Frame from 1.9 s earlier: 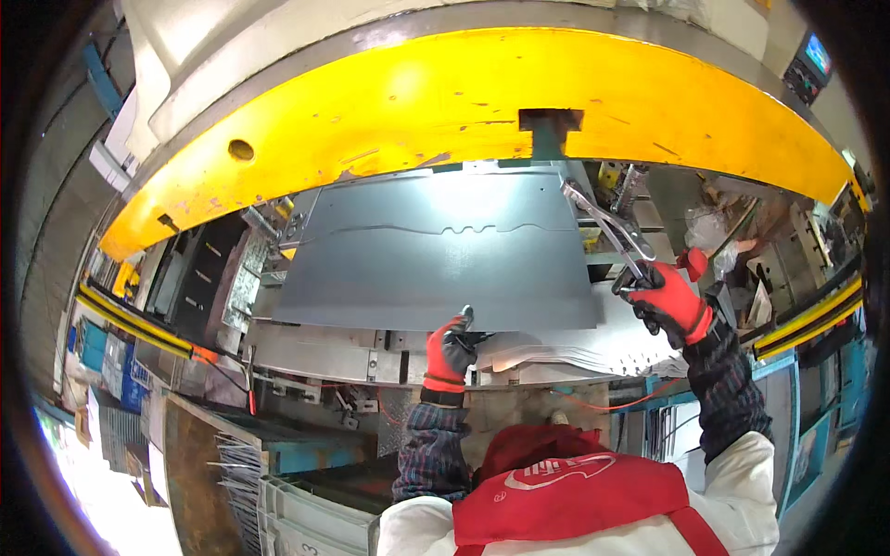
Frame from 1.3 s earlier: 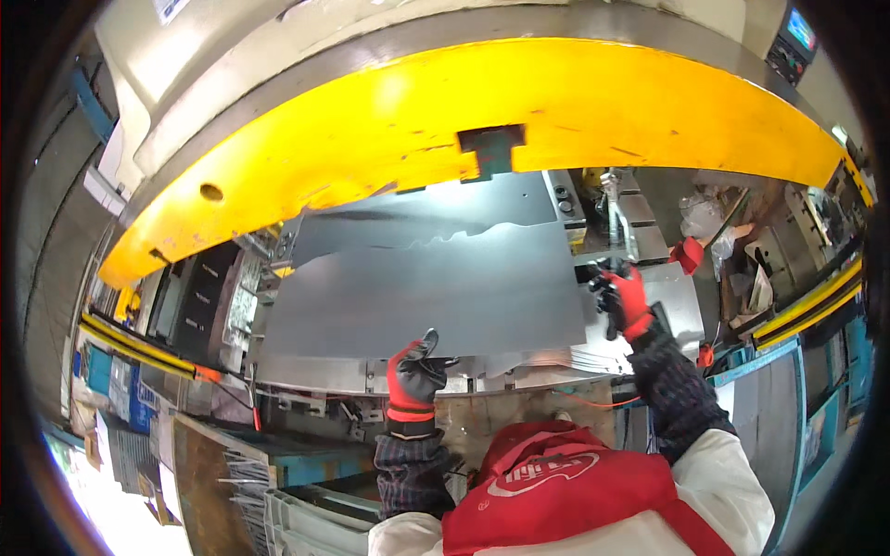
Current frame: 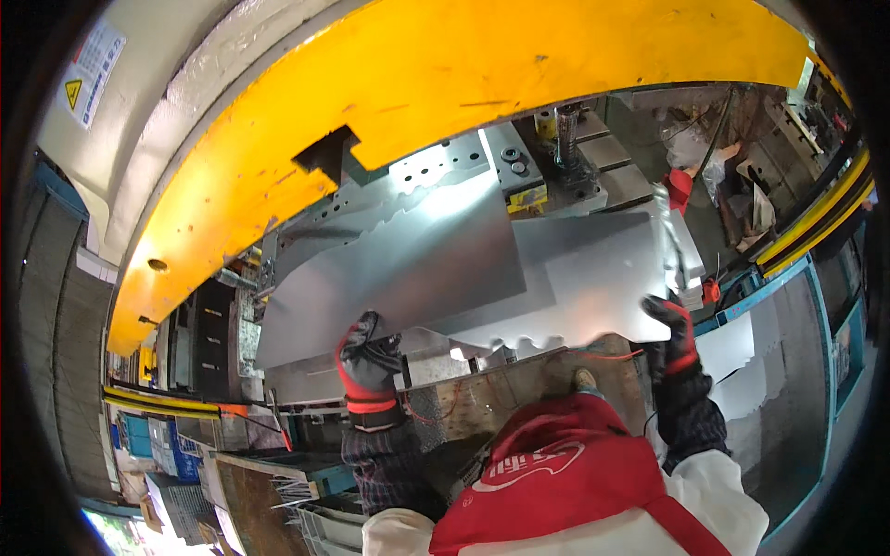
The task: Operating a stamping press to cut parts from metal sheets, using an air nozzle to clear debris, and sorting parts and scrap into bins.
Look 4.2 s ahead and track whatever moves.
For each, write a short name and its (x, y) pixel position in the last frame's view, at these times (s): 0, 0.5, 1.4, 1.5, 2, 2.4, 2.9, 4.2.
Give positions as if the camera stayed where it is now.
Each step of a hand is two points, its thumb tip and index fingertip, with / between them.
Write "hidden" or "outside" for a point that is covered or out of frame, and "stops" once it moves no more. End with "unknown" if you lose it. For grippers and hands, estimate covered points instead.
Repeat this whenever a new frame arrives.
grey metal sheet: (396, 278) (393, 272) (408, 288) (396, 292) (378, 245) (363, 228) (363, 219) (356, 222)
notched stamped metal panel: (563, 285) (567, 331) (581, 273) stops
long metal wrench-like tool: (670, 250) (729, 296) (716, 225) (708, 233) (655, 295) (658, 312) (661, 307) (531, 205)
left hand: (349, 332)/(359, 315) (355, 320)/(366, 306) (415, 343)/(411, 326) (419, 334)/(423, 321) (424, 261)/(428, 250) (408, 240)/(427, 227) (442, 224)/(427, 209) (413, 241)/(387, 225)
right hand: (653, 311)/(643, 307) (717, 350)/(705, 345) (704, 260)/(705, 258) (692, 271)/(690, 268) (649, 342)/(663, 330) (647, 354)/(660, 341) (647, 359)/(661, 345) (564, 248)/(564, 242)

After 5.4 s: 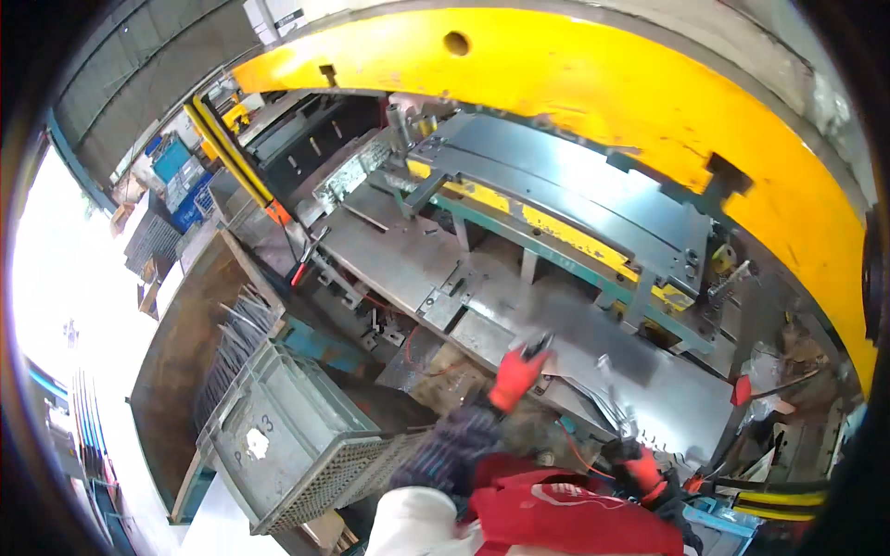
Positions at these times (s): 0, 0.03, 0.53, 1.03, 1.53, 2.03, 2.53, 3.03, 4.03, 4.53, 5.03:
grey metal sheet: (570, 181) (570, 181) (570, 181) (570, 181) (570, 181) (570, 181) (570, 181) (587, 215) (580, 235) (575, 231) (577, 256)
long metal wrench-like tool: (616, 400) (609, 411) hidden hidden hidden hidden (625, 443) (694, 285) (686, 373) (716, 329) (716, 328)
scrap metal skeleton frame: hidden hidden hidden hidden hidden hidden hidden hidden (602, 300) (594, 288) (584, 317)
left hand: (549, 345)/(543, 329) (540, 375)/(536, 361) (435, 477)/(432, 479) (448, 459)/(445, 456) (451, 451)/(452, 445) (457, 446)/(457, 441) (514, 363)/(508, 351) (572, 199)/(573, 170) (571, 285)/(580, 260) (569, 278)/(580, 256) (537, 305)/(549, 276)
right hand: (619, 452)/(616, 442) (612, 461)/(610, 454) (550, 507)/(554, 497) (544, 496)/(550, 488) (548, 487)/(555, 475) (544, 493)/(548, 482) (605, 487)/(609, 475) (678, 337)/(672, 332) (666, 426)/(660, 418) (697, 333)/(693, 334) (683, 346)/(685, 341)

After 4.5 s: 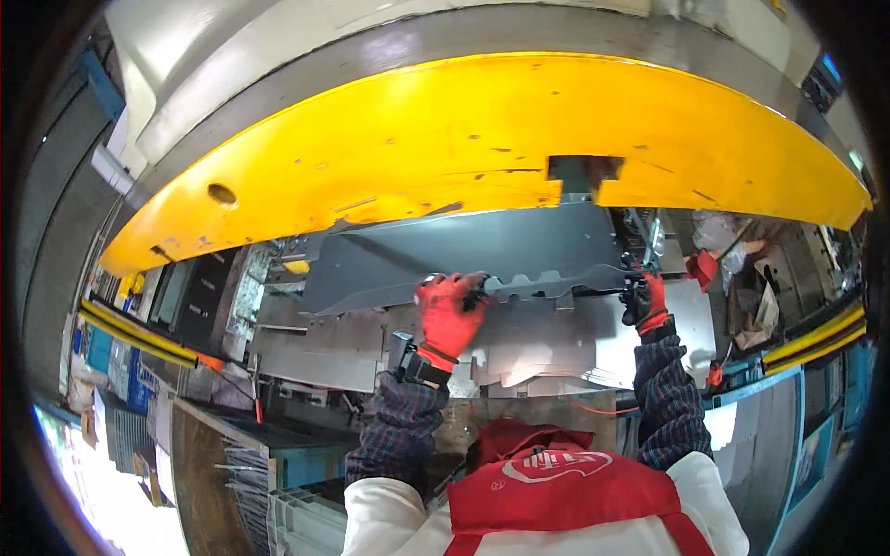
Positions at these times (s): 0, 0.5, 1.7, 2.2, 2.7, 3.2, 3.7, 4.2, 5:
grey metal sheet: (466, 250) (475, 276) (553, 348) (568, 379) (565, 423) (591, 353) (615, 331) (628, 335) (628, 335)
long metal wrench-like tool: (651, 250) (651, 251) (691, 345) (716, 357) (696, 380) (723, 406) (684, 431) (670, 428) (678, 441)
scrap metal skeleton frame: (515, 285) (520, 318) (505, 267) (505, 267) (505, 267) (505, 267) (505, 267) (503, 262) (483, 222)
left hand: (483, 300)/(481, 275) (467, 345)/(461, 316) (452, 345)/(418, 315) (408, 353)/(361, 355) (468, 457)/(485, 446) (552, 375)/(561, 371) (577, 371)/(582, 364) (624, 309)/(636, 289) (615, 219)/(626, 200)
right hand: (635, 265)/(632, 267) (628, 286)/(627, 280) (670, 396)/(668, 395) (679, 433)/(692, 412) (692, 432)/(683, 433) (713, 431)/(701, 421) (678, 452)/(662, 446) (667, 452)/(654, 436) (662, 469)/(655, 458)

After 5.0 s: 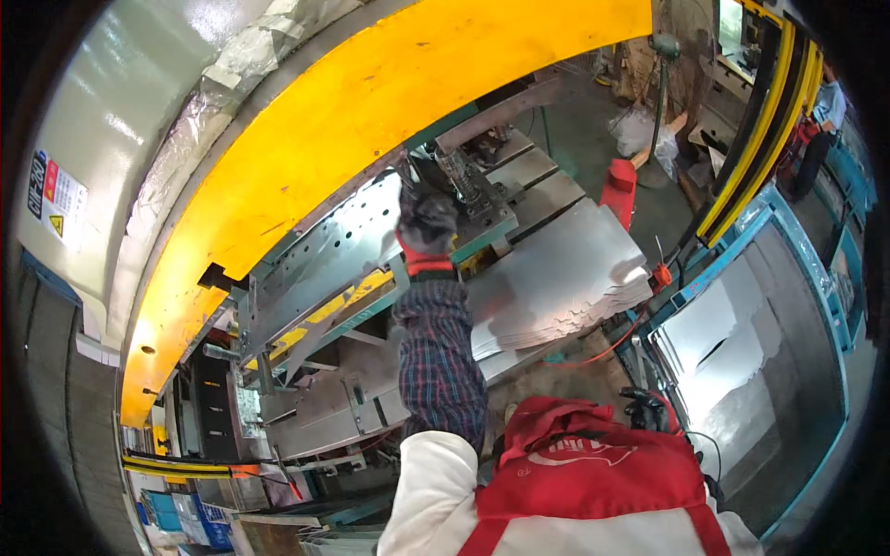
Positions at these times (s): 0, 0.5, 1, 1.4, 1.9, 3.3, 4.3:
long metal wrench-like tool: (642, 364) (665, 386) (565, 168) hidden hidden (564, 287) hidden
scrap metal skeleton frame: (341, 271) (354, 276) (364, 289) (366, 293) (358, 299) (385, 410) (375, 480)
left hand: (425, 210)/(427, 188) (445, 240)/(453, 227) (442, 238)/(449, 233) (437, 228)/(447, 217) (426, 244)/(423, 226) outside outside
right hand: (638, 400)/(626, 391) (643, 422)/(643, 396) (592, 204)/(587, 195) (513, 141)/(508, 137) (508, 116)/(503, 116) (573, 291)/(568, 280) (450, 344)/(438, 359)

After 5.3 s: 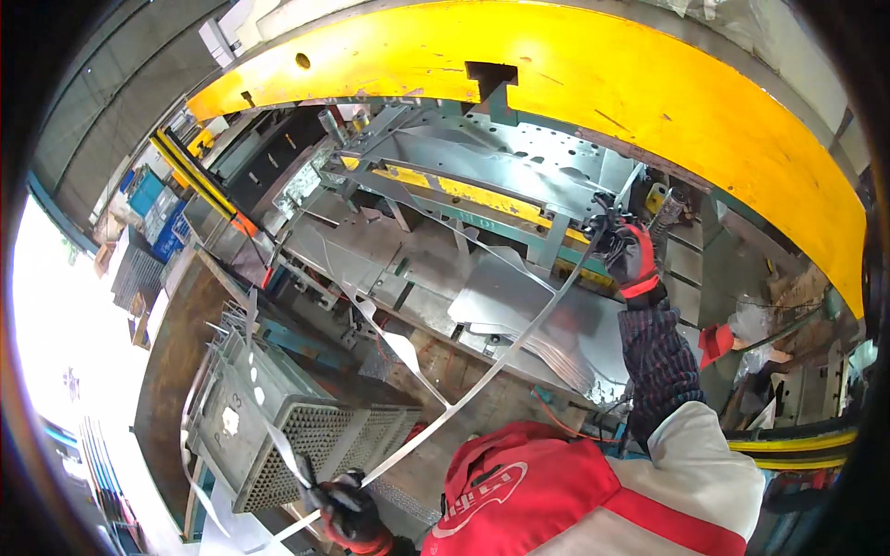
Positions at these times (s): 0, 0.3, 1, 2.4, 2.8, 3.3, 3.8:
scrap metal skeleton frame: (417, 313) (392, 318) (359, 376) (210, 509) (174, 483) (191, 364) hidden
left hand: (349, 486)/(356, 492) (300, 513)/(293, 519) (307, 554)/(291, 538) unknown
right hand: (619, 230)/(604, 208) (624, 241)/(605, 217) (597, 262)/(574, 268) (360, 399)/(337, 390) (210, 404)/(195, 396) (219, 486)/(211, 482) (505, 435)/(512, 430)

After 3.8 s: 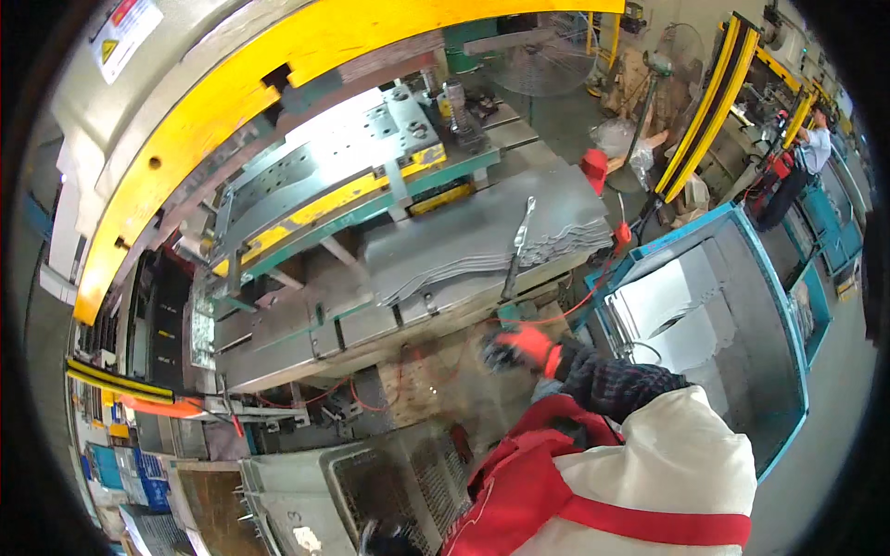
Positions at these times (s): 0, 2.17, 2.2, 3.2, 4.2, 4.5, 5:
orange air blow gun: (623, 232) (397, 212) (390, 208) (378, 150) (309, 220) (337, 226) (365, 173)
left hand: (385, 553)/(374, 528) (407, 221)/(419, 200) (393, 215)/(407, 199) (387, 148)/(386, 161) (317, 223)/(316, 237) (336, 233)/(335, 241) (376, 172)/(376, 182)
right hand: (503, 345)/(506, 341) (515, 245)/(501, 248) (519, 246)/(504, 250) (566, 288)/(555, 292) (541, 295)/(531, 296) (532, 309)/(524, 307) (546, 296)/(529, 304)

